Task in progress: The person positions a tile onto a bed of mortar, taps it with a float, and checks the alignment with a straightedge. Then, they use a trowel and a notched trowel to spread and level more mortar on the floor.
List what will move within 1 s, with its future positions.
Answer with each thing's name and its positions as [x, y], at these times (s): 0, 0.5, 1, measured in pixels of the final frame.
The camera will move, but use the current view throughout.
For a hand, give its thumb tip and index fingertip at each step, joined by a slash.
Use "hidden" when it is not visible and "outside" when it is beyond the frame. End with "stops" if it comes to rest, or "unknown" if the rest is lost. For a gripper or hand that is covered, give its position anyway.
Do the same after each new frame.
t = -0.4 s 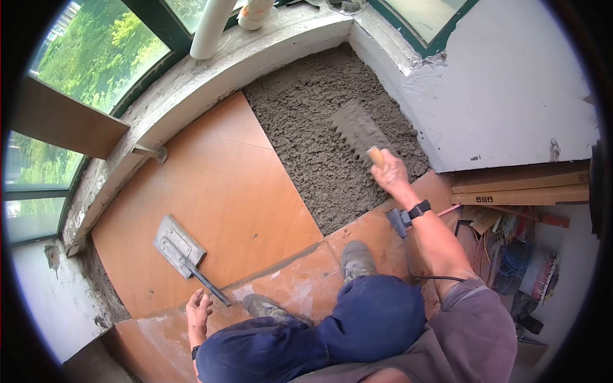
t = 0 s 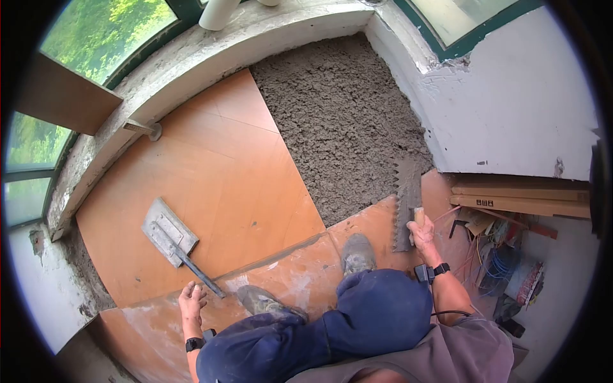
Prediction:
notched trowel with wooden handle: [409, 204] [327, 164] [347, 185]
left hand: [197, 287]/[193, 283] [191, 281]/[187, 277] [181, 287]/[178, 284]
right hand: [411, 221]/[413, 217] [340, 183]/[344, 180] [371, 207]/[372, 199]

